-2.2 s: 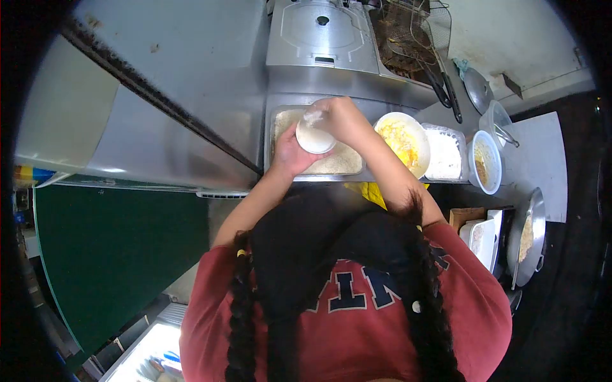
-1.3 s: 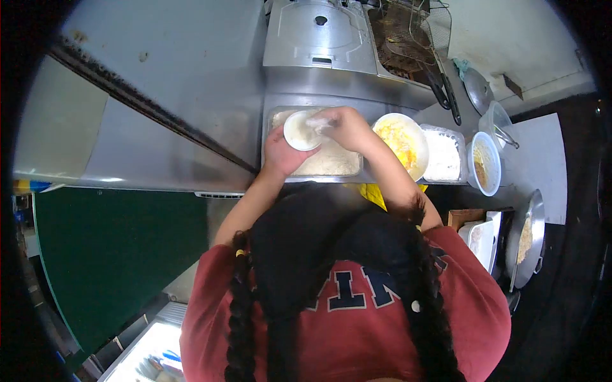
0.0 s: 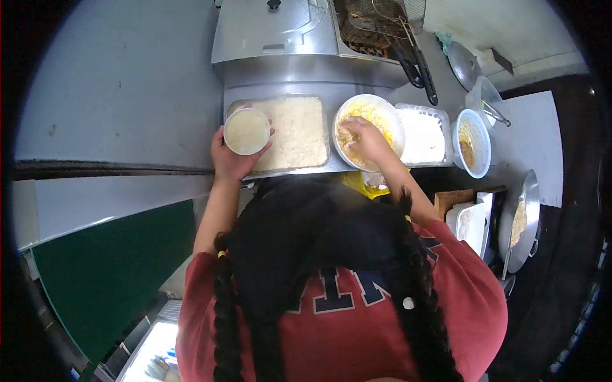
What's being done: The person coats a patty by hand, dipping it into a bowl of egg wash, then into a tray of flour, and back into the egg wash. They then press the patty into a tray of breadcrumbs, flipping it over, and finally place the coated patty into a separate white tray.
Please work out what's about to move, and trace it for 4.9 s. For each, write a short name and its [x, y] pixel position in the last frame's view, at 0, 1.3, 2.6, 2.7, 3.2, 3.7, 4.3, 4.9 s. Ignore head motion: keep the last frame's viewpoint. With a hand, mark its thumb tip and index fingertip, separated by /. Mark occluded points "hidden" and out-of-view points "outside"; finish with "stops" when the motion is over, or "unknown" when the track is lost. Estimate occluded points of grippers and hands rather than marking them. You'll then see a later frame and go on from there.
small white round cup: [247, 132] [254, 150] [278, 146] [263, 148] [230, 152] [232, 156] [232, 162] [232, 164]
patty: [348, 136] [347, 133] [355, 126] [339, 123] [278, 122] stops
left hand: [224, 124]/[251, 105] [235, 137]/[262, 124] [254, 135]/[284, 120] [236, 139]/[269, 122] [205, 144]/[234, 128] [206, 144]/[237, 130] [209, 151]/[239, 138] [208, 154]/[238, 140]
right hand: [352, 142]/[344, 122] [349, 139]/[346, 119] [367, 118]/[347, 112] [351, 114]/[330, 105] [286, 123]/[272, 121] [282, 129]/[276, 116] [283, 118]/[272, 111] [262, 129]/[246, 122]

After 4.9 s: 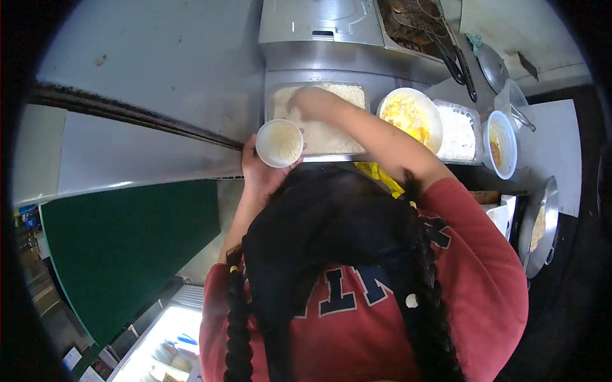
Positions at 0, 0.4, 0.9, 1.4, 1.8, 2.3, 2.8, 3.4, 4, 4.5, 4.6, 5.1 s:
patty: [322, 107] [319, 105] [335, 118] [334, 112] [326, 119] [325, 112] [326, 114] [323, 112] [327, 107] stops
left hand: [254, 131]/[287, 120] [256, 130]/[288, 118] [263, 126]/[293, 118] [263, 126]/[294, 118] [266, 124]/[295, 117] [267, 122]/[296, 115] unknown
right hand: [305, 113]/[289, 105] [333, 122]/[314, 106] [339, 131]/[338, 103] [346, 116]/[348, 99] [329, 129]/[319, 110] [334, 121]/[321, 109] [338, 129]/[344, 111] [330, 117]/[316, 102] [325, 108]/[321, 94] [319, 105]/[319, 93] [329, 107]/[327, 94] [324, 117]/[313, 100]

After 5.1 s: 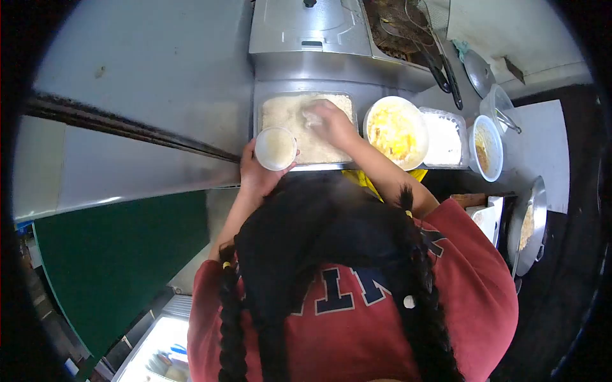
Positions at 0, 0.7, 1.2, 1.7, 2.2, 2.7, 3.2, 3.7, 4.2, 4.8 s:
small white round cup: [275, 149] [278, 150] [275, 151] [275, 151] [277, 151] [277, 151] [276, 151] [275, 139] [268, 131] [271, 134]
patty: [313, 117] [311, 124] [322, 117] [323, 116] [314, 118] [316, 119] [316, 123] [325, 114] [319, 118] [304, 120]
left hand: [256, 136]/[283, 131] [258, 137]/[286, 131] [252, 139]/[279, 132] [254, 139]/[282, 131] [255, 139]/[283, 132] [256, 140]/[283, 132] [255, 139]/[282, 132] [254, 125]/[283, 110] [240, 121]/[271, 101] [249, 125]/[274, 113]
right hand: [314, 127]/[303, 110] [311, 135]/[308, 117] [330, 139]/[338, 123] [332, 120]/[327, 103] [319, 127]/[311, 104] [321, 130]/[313, 107] [323, 131]/[313, 104] [325, 118]/[319, 99] [319, 124]/[314, 111] [307, 124]/[300, 114]

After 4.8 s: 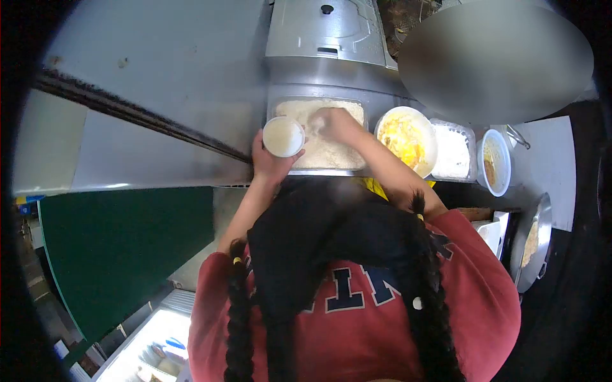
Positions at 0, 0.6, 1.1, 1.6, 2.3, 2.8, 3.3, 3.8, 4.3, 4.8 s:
small white round cup: [283, 137] [314, 117] [298, 114] [291, 122] [286, 121] [300, 126] [312, 125] [323, 129] [328, 133] [301, 129]
patty: [317, 125] [324, 128] [329, 130] [329, 130] [324, 127] [330, 126] [313, 124] [322, 132] [327, 137] [301, 128]
left hand: [262, 127]/[288, 116] [294, 105]/[319, 95] [278, 105]/[305, 93] [269, 112]/[295, 99] [269, 113]/[294, 100] [284, 110]/[312, 105] [289, 110]/[314, 105] [303, 110]/[330, 109] [310, 110]/[335, 113] [283, 116]/[307, 105]
right hand: [319, 129]/[313, 119] [325, 108]/[312, 95] [337, 136]/[329, 119] [342, 145]/[345, 131] [331, 137]/[319, 114] [337, 134]/[326, 117] [323, 131]/[311, 107] [302, 108]/[302, 103] [305, 100]/[309, 97] [331, 136]/[326, 120]

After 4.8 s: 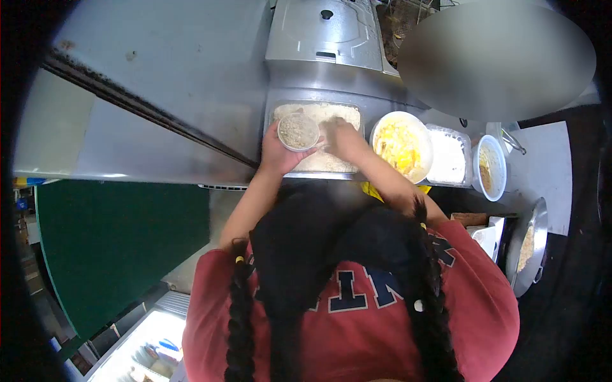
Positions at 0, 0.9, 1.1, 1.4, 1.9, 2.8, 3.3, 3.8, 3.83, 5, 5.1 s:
small white round cup: [298, 132] [319, 134] [321, 136] [321, 136] [322, 138] [325, 132] [324, 137] [326, 139] [327, 138] [332, 135] [334, 137]
patty: [298, 131] [319, 134] [320, 138] [320, 137] [321, 140] [323, 134] [322, 138] [324, 140] [324, 140] [328, 137] [330, 139]
left hand: [281, 118]/[304, 108] [294, 112]/[327, 117] [297, 112]/[333, 123] [293, 117]/[326, 118] [294, 112]/[332, 121] [300, 116]/[332, 123] [299, 113]/[333, 124] [305, 108]/[337, 123] [304, 108]/[339, 123] [306, 107]/[337, 116] [317, 107]/[348, 125]
right hand: [328, 139]/[323, 124] [310, 107]/[308, 99] [301, 114]/[306, 114] [305, 106]/[312, 111] [309, 102]/[314, 109] [314, 103]/[313, 108] [305, 99]/[309, 105] [304, 101]/[309, 107] [304, 103]/[309, 109] [319, 100]/[323, 104] [316, 102]/[320, 105]

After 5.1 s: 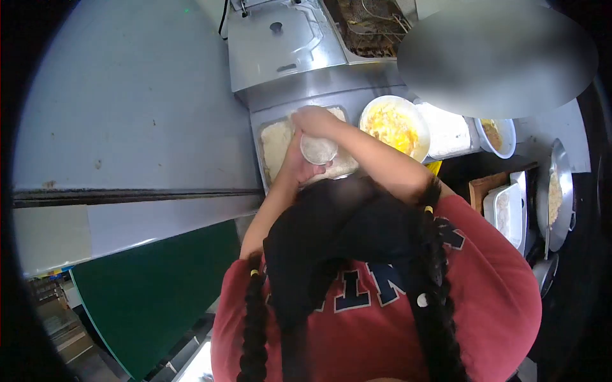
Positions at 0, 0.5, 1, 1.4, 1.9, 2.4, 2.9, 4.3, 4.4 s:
small white round cup: [318, 145] [317, 149] [316, 151] [279, 148] [283, 148] [304, 144] [308, 143] [315, 144] [315, 146]
patty: [318, 147] [316, 151] [315, 154] [279, 148] [283, 149] [304, 146] [308, 145] [313, 147] [313, 151]
left hand: [294, 121]/[328, 129] [289, 125]/[332, 136] [292, 126]/[331, 136] [261, 138]/[287, 127] [263, 141]/[283, 129] [283, 129]/[309, 123] [284, 122]/[317, 126] stops
right hand: [293, 116]/[299, 117] [289, 130]/[295, 128] [293, 128]/[296, 128] [319, 141]/[314, 128] [303, 138]/[290, 129] [288, 125]/[284, 118] [290, 117]/[296, 120] [293, 110]/[299, 116] [290, 119]/[299, 122]

